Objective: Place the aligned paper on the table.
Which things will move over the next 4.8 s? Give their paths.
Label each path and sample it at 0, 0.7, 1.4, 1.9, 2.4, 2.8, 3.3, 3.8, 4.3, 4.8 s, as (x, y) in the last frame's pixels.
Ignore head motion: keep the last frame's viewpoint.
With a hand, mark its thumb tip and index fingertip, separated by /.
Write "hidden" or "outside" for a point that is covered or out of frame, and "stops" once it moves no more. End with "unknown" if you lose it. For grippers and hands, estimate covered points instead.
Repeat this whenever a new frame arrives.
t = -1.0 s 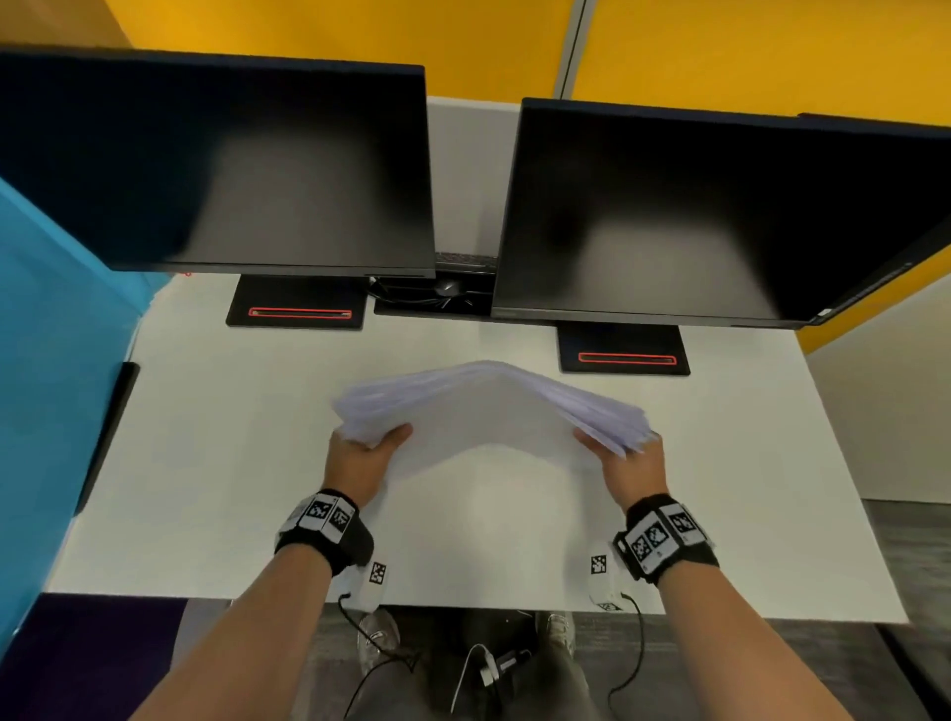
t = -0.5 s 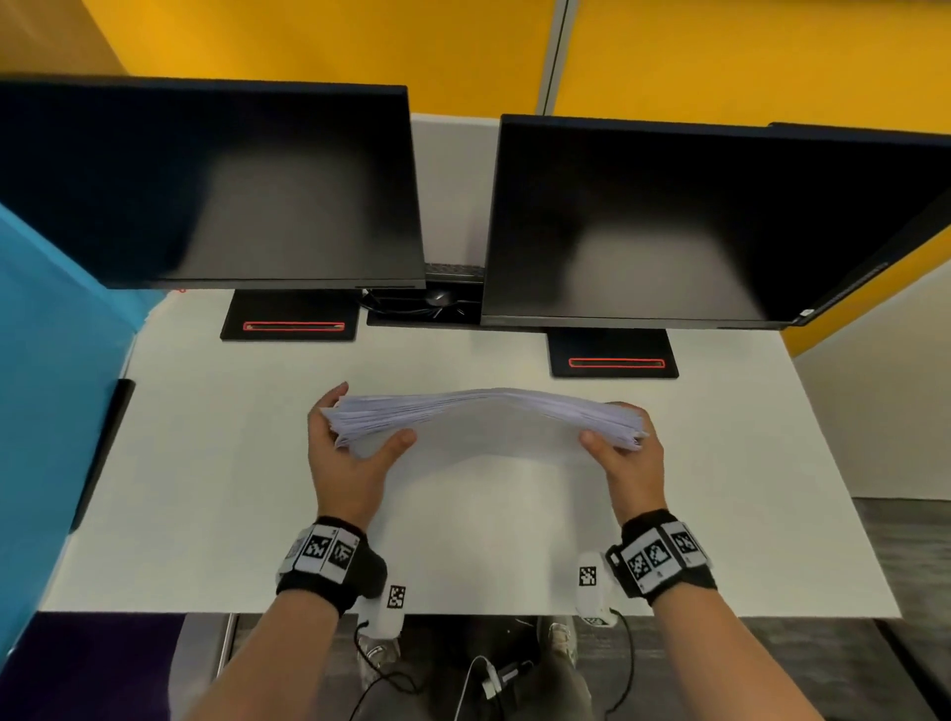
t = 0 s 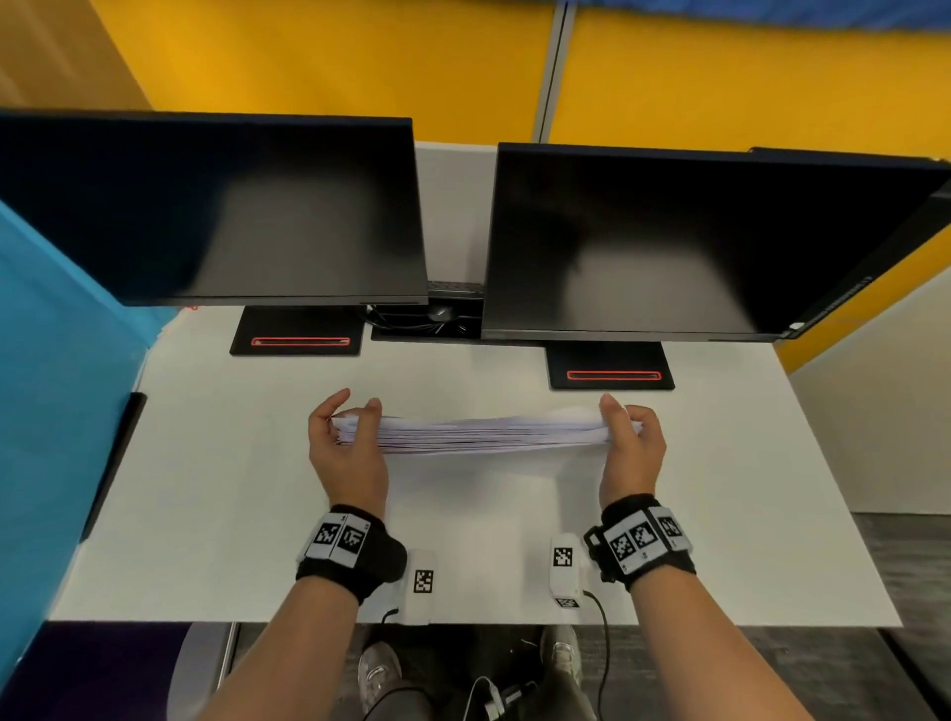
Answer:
stack of white paper: (484, 439) (494, 436) (499, 412) (502, 416) (495, 419) (491, 408) (493, 410) (485, 398) (485, 383) (503, 402)
left hand: (374, 402)/(351, 393) (347, 372)/(367, 398) (402, 436)/(366, 366) (415, 431)/(413, 415) (417, 423)/(407, 413) (425, 409)/(384, 385) (381, 372)/(370, 368) (442, 306)/(393, 308) (430, 376)/(339, 305) (473, 405)/(452, 387)
right hand: (609, 397)/(616, 412) (566, 481)/(591, 391) (598, 416)/(605, 399) (570, 435)/(584, 417) (587, 439)/(583, 423) (567, 418)/(582, 404) (601, 391)/(596, 398) (575, 413)/(593, 399) (544, 385)/(551, 371) (525, 410)/(537, 394)

